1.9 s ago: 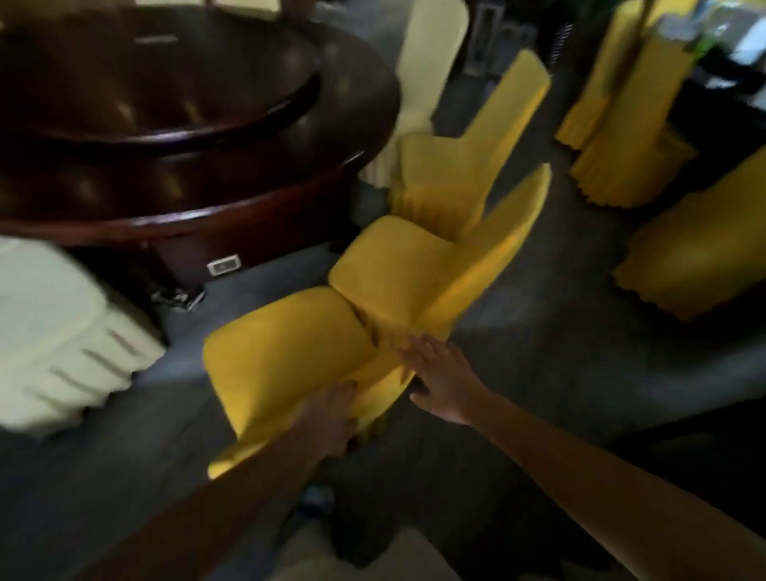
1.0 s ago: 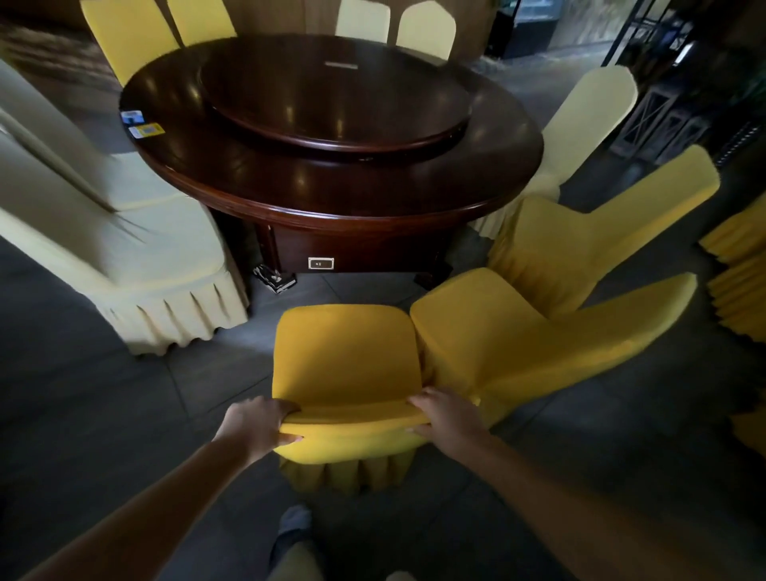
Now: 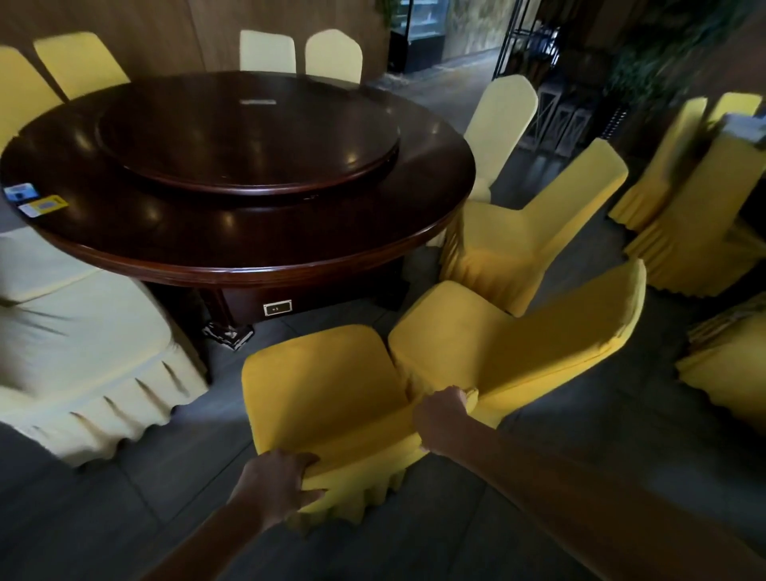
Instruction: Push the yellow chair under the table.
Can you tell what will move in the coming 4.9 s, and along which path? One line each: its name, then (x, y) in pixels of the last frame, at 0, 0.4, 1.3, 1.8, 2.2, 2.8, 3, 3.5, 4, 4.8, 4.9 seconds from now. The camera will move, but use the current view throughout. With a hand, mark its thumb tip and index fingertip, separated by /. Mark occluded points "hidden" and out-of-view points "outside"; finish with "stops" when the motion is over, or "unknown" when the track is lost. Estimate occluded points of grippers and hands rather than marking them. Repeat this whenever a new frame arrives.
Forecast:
yellow covered chair: (335, 422) (336, 414) (323, 387) (307, 366) (305, 366) (302, 382) (321, 371) stops
yellow covered chair: (491, 347) (491, 347) (491, 347) (491, 347) (491, 347) (491, 347) (491, 347) (491, 347) (510, 336) (521, 333) (519, 331)
left hand: (328, 485)/(322, 448) (328, 463)/(319, 432) (283, 410)/(273, 393) (251, 369)/(243, 352) (254, 372)/(242, 354) (278, 382)/(261, 359) (378, 359)/(359, 326) (635, 360)/(608, 320) (629, 349)/(603, 315) (614, 343)/(599, 336) (614, 342)/(597, 333)
right hand: (424, 442)/(433, 420) (403, 427)/(411, 406) (356, 394)/(367, 380) (318, 357)/(331, 342) (317, 357)/(329, 344) (336, 367)/(335, 347) (414, 381)/(408, 345) (670, 386)/(671, 352) (643, 331)/(639, 295) (627, 333)/(603, 322) (625, 340)/(603, 327)

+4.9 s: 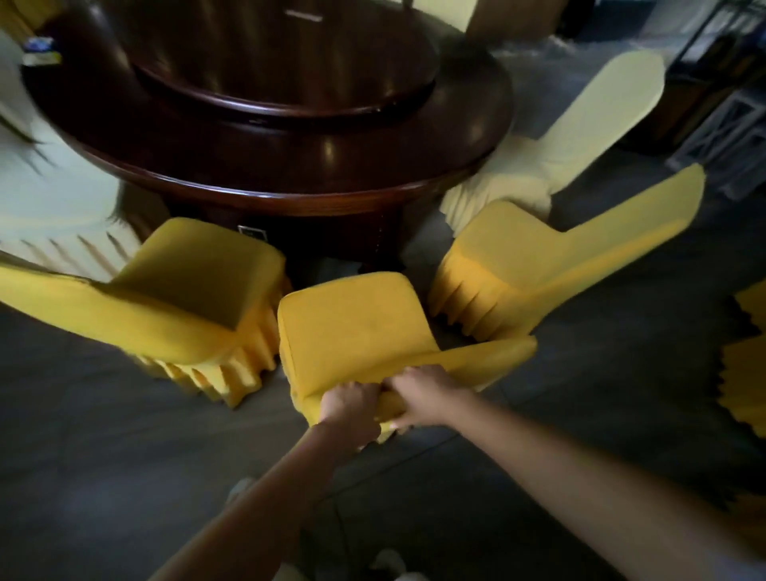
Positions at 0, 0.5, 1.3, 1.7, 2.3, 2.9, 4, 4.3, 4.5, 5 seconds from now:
yellow covered chair: (180, 309) (180, 309) (180, 309) (180, 309) (163, 294) (171, 295) (287, 252) stops
yellow covered chair: (373, 353) (363, 343) (337, 285) (332, 296) (330, 295) (317, 301) (347, 286) stops
left hand: (371, 414)/(374, 394) (350, 361)/(353, 352) (305, 281)/(304, 278) (162, 307)/(173, 269) (103, 289)/(112, 270) (148, 285)/(147, 268) (357, 245)/(359, 217) (497, 253)/(496, 220) (577, 266)/(568, 244) (713, 274)/(707, 248)
right hand: (391, 422)/(391, 391) (356, 374)/(364, 355) (306, 289)/(320, 276) (303, 284)/(317, 263) (300, 285)/(315, 265) (261, 298)/(278, 287) (370, 304)/(369, 284) (489, 317)/(495, 296) (568, 314)/(574, 296) (700, 304)/(710, 289)

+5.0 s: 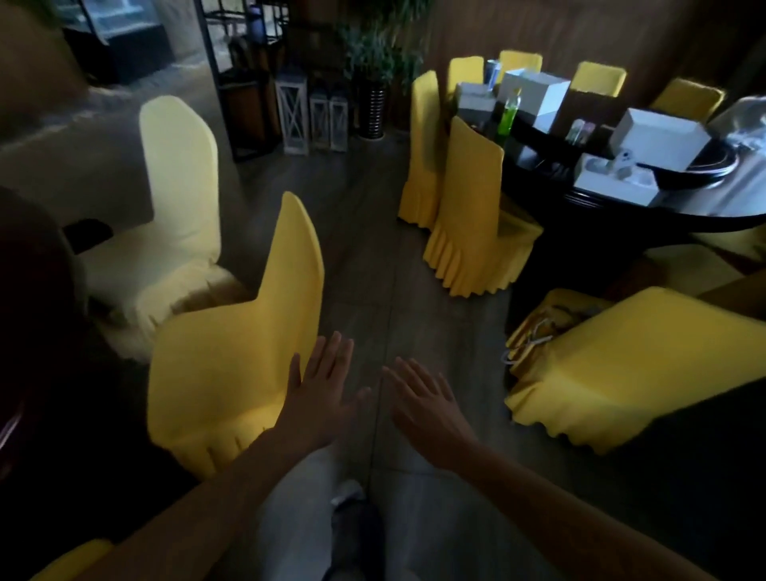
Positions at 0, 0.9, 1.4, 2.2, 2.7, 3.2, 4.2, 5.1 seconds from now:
yellow covered chair: (245, 347) (245, 347) (245, 347) (258, 352) (260, 361) (223, 378) (202, 404) (202, 404)
left hand: (373, 390)/(349, 332) (362, 208)/(345, 183) (292, 183)/(256, 178) (303, 225)/(295, 248) (313, 251)/(291, 262) (263, 266)/(240, 277) (228, 167)/(188, 186) (208, 110)/(175, 106)
right hand: (393, 408)/(386, 363) (371, 224)/(366, 199) (303, 174)/(288, 159) (302, 211)/(295, 223) (300, 221)/(286, 231) (262, 234)/(243, 243) (228, 185)/(207, 187) (207, 116)/(182, 98)

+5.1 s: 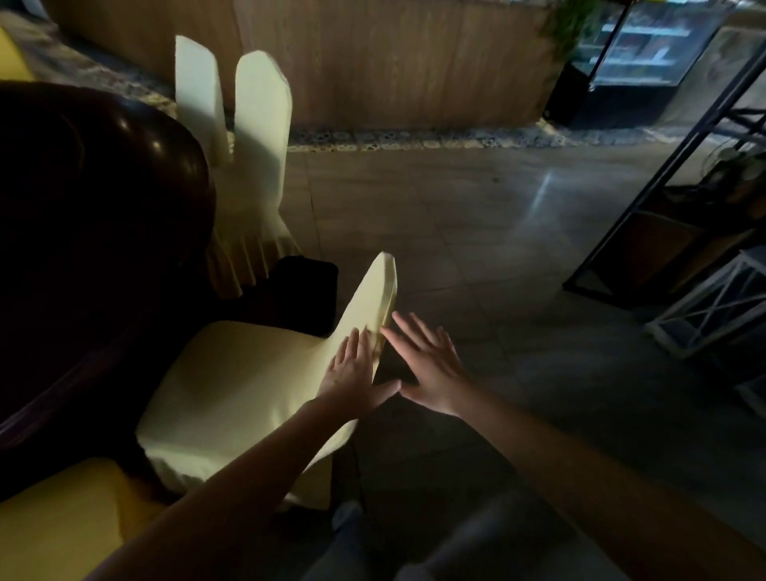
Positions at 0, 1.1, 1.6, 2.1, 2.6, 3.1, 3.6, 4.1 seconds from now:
yellow covered chair: (66, 527) (66, 527) (66, 527) (66, 527) outside outside outside outside
cream covered chair: (275, 389) (285, 385) (266, 409) (230, 454) (227, 457) (230, 448) (234, 428) (232, 435)
left hand: (402, 378)/(364, 323) (377, 356)/(361, 322) (340, 421)/(325, 380) (216, 579)/(216, 511) outside outside outside outside
right hand: (395, 381)/(386, 322) (381, 314)/(368, 316) (352, 377)/(340, 370) (242, 536)/(227, 531) outside outside (194, 547)/(164, 547) (161, 572)/(140, 551)

